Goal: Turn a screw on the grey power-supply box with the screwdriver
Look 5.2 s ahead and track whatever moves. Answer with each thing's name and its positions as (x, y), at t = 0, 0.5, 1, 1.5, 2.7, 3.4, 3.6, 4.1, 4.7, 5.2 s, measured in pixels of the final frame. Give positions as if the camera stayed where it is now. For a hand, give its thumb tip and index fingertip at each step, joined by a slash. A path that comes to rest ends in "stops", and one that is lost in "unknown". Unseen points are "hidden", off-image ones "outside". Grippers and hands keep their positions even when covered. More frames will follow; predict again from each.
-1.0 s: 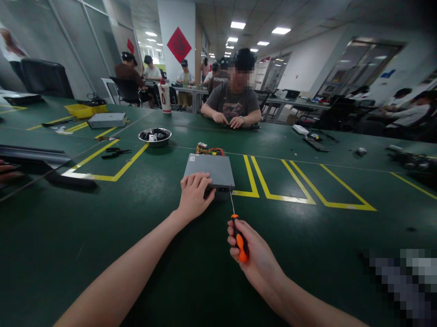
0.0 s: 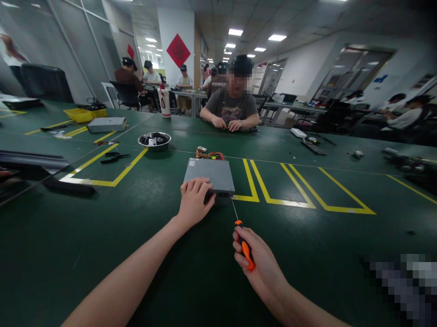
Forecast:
orange and black screwdriver: (242, 239) (242, 239) (239, 239) (240, 240) (241, 239) (239, 240) (240, 240) (240, 240) (240, 240) (231, 243)
right hand: (237, 227)/(239, 233) (238, 225)/(236, 228) (239, 225)/(230, 227) (237, 225)/(231, 227) (238, 225)/(235, 229) (238, 226)/(231, 227) (238, 224)/(235, 227) (238, 224)/(234, 228) (238, 224)/(234, 228) (230, 227)/(222, 232)

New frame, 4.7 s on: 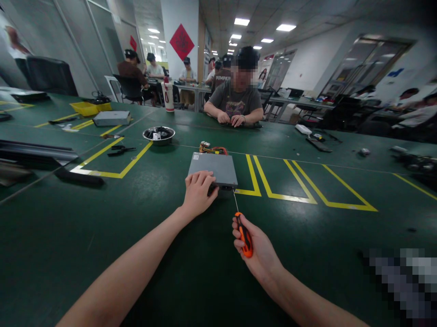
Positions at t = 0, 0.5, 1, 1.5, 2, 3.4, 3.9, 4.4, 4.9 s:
orange and black screwdriver: (242, 230) (233, 233) (230, 228) (222, 228) (226, 227) stops
right hand: (240, 216)/(236, 219) (233, 218)/(225, 223) (230, 214)/(223, 218) (225, 217)/(215, 217) (227, 215)/(218, 216) (227, 214)/(221, 217) (223, 216)/(222, 218) (226, 216)/(217, 217) (228, 214)/(218, 217)

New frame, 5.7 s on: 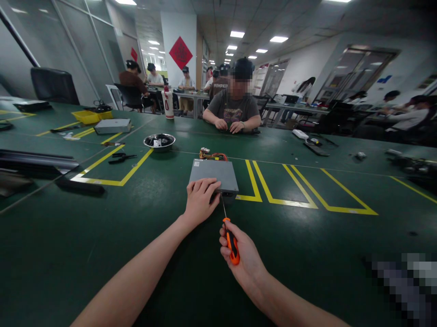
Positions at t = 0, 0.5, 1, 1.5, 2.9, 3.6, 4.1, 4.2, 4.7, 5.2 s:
orange and black screwdriver: (229, 236) (229, 236) (228, 237) (237, 241) (240, 237) (242, 237) stops
right hand: (227, 221)/(225, 225) (227, 221)/(223, 225) (228, 222)/(221, 226) (237, 225)/(230, 229) (240, 224)/(231, 227) (241, 224)/(234, 226) (243, 224)/(234, 226) (240, 224)/(237, 228) (238, 225)/(236, 229) (242, 226)/(238, 228)

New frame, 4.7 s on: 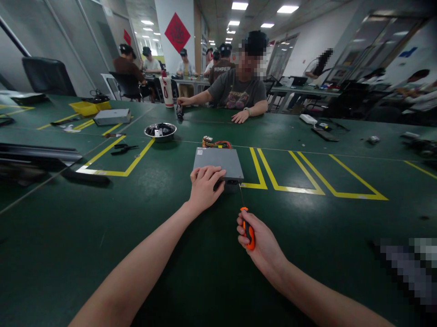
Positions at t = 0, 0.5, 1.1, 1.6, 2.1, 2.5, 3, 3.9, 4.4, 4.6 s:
orange and black screwdriver: (247, 224) (249, 224) (252, 233) (241, 233) stops
right hand: (243, 212)/(241, 216) (247, 213)/(244, 215) (251, 218)/(244, 222) (242, 216)/(232, 223) stops

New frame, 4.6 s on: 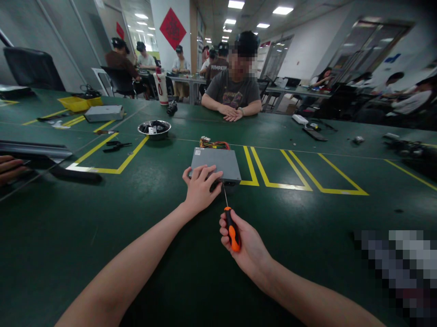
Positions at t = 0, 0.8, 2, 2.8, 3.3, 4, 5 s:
orange and black screwdriver: (231, 224) (232, 224) (242, 225) stops
right hand: (231, 212)/(224, 215) (230, 210)/(227, 213) (240, 212)/(234, 216) (242, 209)/(232, 210) (243, 210)/(234, 211) stops

